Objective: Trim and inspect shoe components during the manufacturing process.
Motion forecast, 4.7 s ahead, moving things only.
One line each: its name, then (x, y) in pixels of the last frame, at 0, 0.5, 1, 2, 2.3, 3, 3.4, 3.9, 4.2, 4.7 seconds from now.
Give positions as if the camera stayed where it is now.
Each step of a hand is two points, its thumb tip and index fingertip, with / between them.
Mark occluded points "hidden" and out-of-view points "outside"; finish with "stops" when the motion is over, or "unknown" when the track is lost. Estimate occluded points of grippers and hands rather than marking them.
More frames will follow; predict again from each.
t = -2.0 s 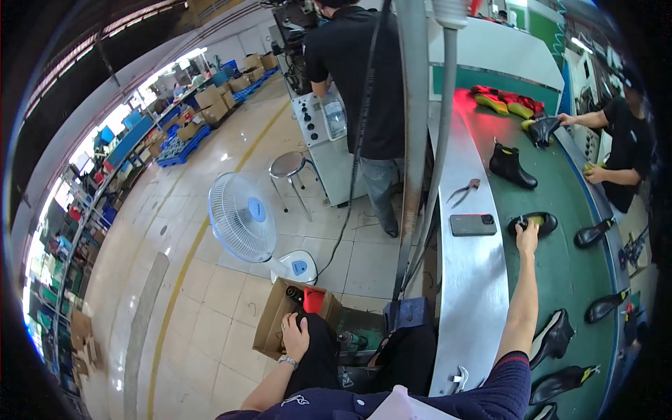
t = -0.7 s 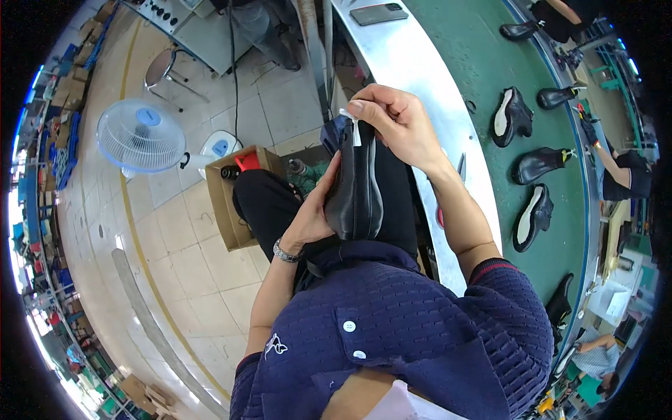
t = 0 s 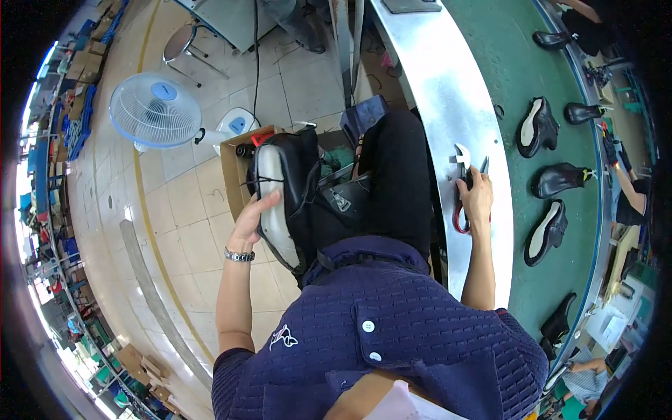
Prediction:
black ankle boot on a last: (286, 199) (330, 188) (344, 189) (345, 182) (346, 182) (340, 183) (325, 191) (331, 191) (337, 189) (332, 192)
green-handled lasting pliers: (463, 172) (398, 166) (337, 150) (314, 123) (306, 104) (416, 113) (458, 137) stops
red-handled scissors: (464, 212) (464, 212) (464, 212) (464, 212) (464, 212) (464, 212) (466, 209) (470, 196) (357, 200) (345, 208)
left hand: (271, 194)/(279, 188) (313, 168)/(316, 165) (300, 129)/(306, 118) (301, 126)/(302, 116) (302, 131)/(305, 119) (298, 149)/(293, 128) (299, 165)/(295, 151) (293, 159)/(292, 158) stops
right hand: (460, 183)/(474, 168) (395, 173)/(393, 144) (325, 149)/(332, 127) (335, 140)/(314, 109) (323, 131)/(309, 83) (410, 131)/(421, 95) (471, 176)/(487, 166) (464, 204)/(467, 201) (384, 230)/(368, 226) (345, 218)/(362, 237)

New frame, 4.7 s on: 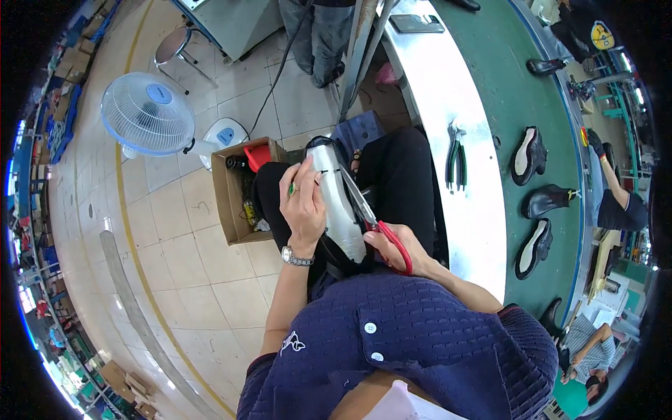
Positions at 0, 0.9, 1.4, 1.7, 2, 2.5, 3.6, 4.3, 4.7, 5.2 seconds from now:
black ankle boot on a last: (338, 206) (331, 201) (318, 206) (329, 204) (366, 173) (362, 135) (364, 146) (359, 140) stops
green-handled lasting pliers: (456, 153) (456, 153) (456, 149) (459, 145) (476, 155) (420, 161) (407, 140) (403, 118) (408, 108) (384, 118)
red-handled scissors: (375, 224) (470, 201) (483, 192) stops
left hand: (315, 175)/(315, 173) (239, 193)/(224, 189) (300, 233)/(299, 248) (323, 236)/(326, 242) (390, 174)/(388, 144) (373, 100)/(358, 103) (375, 165)/(371, 127) (380, 155)/(371, 123) stops
right hand: (365, 233)/(378, 250) (472, 188)/(481, 181) (446, 159)/(467, 148) (455, 153)/(460, 150) (467, 161)/(463, 153) (423, 172)/(420, 142) (423, 164)/(408, 134) (405, 136)/(400, 105) (407, 126)/(408, 78) (401, 140)/(381, 93)

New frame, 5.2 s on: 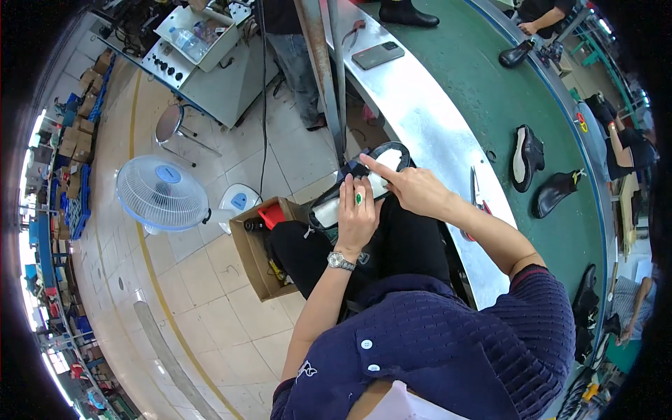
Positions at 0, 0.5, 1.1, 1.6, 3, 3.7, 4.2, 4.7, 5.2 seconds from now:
black ankle boot on a last: (360, 186) (362, 184) (359, 181) (357, 180) (350, 238) (345, 240) (344, 246) stops
green-handled lasting pliers: (374, 171) (368, 172) (347, 177) (337, 179) (371, 223) (350, 255) (317, 215) (316, 227) (327, 251)
left hand: (378, 199)/(364, 177) (358, 208)/(344, 177) (361, 205)/(344, 182) (341, 214)/(326, 190) (317, 240)/(342, 227) (323, 230)/(329, 214) (327, 230)/(324, 216) (333, 234)/(328, 219) (349, 258)/(336, 231)
right hand: (395, 186)/(366, 149) (392, 189)/(362, 151) (378, 199)/(347, 159) (364, 201)/(335, 158) (395, 235)/(364, 210) (379, 247)/(339, 246) (343, 206)/(305, 200) (341, 230)/(304, 214) (357, 248)/(318, 239)

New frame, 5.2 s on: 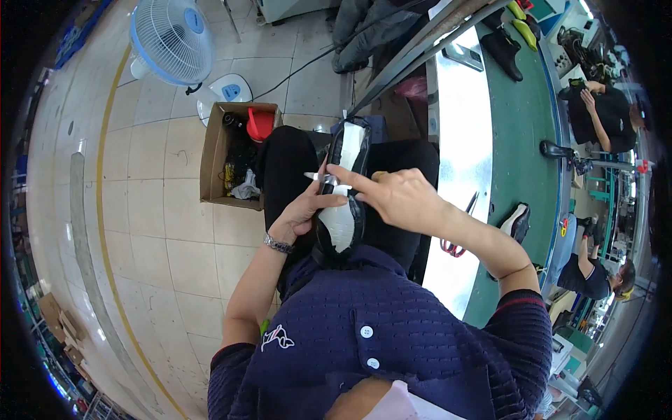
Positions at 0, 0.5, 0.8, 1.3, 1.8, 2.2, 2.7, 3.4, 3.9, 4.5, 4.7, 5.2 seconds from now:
black ankle boot on a last: (343, 189) (345, 183) (345, 184) (343, 185) (344, 188) (342, 189) (350, 184) (371, 182) (368, 212) (369, 215) (359, 219) (413, 218)
green-handled lasting pliers: (336, 183) (369, 214) (349, 222) (316, 207) (331, 193) (312, 257) (342, 199) (406, 219) (394, 244) (395, 247) (386, 255) (458, 204)
left hand: (343, 202)/(336, 169) (309, 192)/(337, 187) (329, 199)/(329, 179) (338, 216)/(341, 203) (324, 210)/(313, 184) (344, 251)/(337, 213) (345, 242)/(347, 214) (349, 238)/(337, 153) (362, 192)/(357, 186) (361, 190)/(358, 184) (340, 168)/(369, 195) (383, 148)/(387, 185)
right hand: (366, 198)/(336, 165) (390, 225)/(338, 220) (382, 223)/(342, 212) (365, 215)/(321, 189) (360, 211)/(338, 176) (358, 253)/(316, 242) (361, 218)/(338, 182) (391, 231)/(388, 217) (382, 238)/(383, 257) (375, 240)/(394, 267) (368, 250)/(380, 272) (452, 214)/(464, 202)

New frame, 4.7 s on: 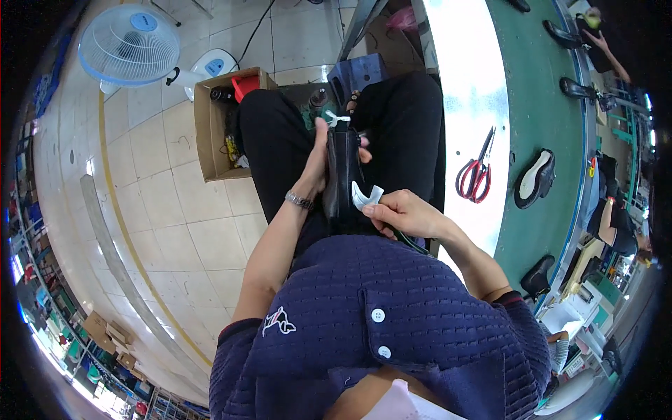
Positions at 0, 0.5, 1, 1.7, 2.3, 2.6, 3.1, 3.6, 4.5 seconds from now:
black ankle boot on a last: (344, 176) (396, 170) (412, 161) (537, 127) (543, 115) (541, 129) stops
green-handled lasting pliers: (382, 214) (471, 140) (474, 152) stops
left hand: (323, 120)/(364, 143) (361, 88)/(376, 129) (370, 61)/(414, 114) (259, 84)/(255, 73) (257, 98)/(234, 90) (268, 95)/(243, 87) (270, 93)/(246, 86) (272, 87)/(249, 79) (254, 104)/(237, 94)
right hand: (365, 209)/(384, 230) (467, 152)/(479, 137) (380, 165)/(390, 115) (520, 133)/(523, 139) (518, 118)/(520, 129) (511, 108)/(517, 114) (522, 110)/(531, 123) (343, 128)/(335, 120) (308, 230)/(300, 223)

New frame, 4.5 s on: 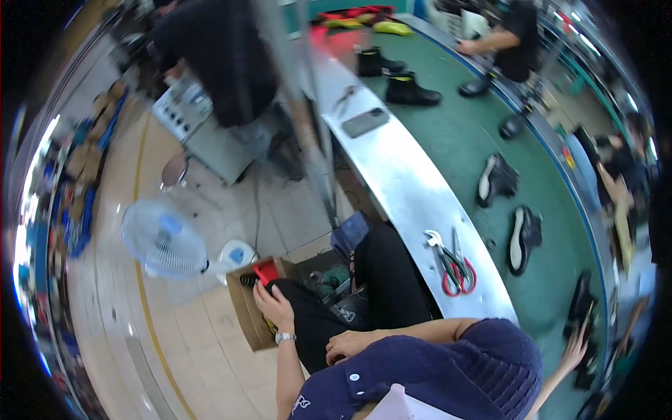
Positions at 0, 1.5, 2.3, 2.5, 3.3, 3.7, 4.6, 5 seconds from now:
left hand: (274, 287)/(259, 281) (330, 356)/(334, 348) (349, 373)/(352, 365) (348, 375)/(352, 366) (347, 375)/(346, 370) (348, 371)/(347, 367) (348, 360)/(347, 361) (346, 364)/(342, 363)
right hand: (337, 366)/(330, 364) (388, 342)/(387, 338) (408, 348)/(401, 345) (412, 352)/(402, 347) (404, 346)/(397, 342) (403, 346)/(397, 341) (396, 337)/(396, 334) (399, 340)/(395, 338)

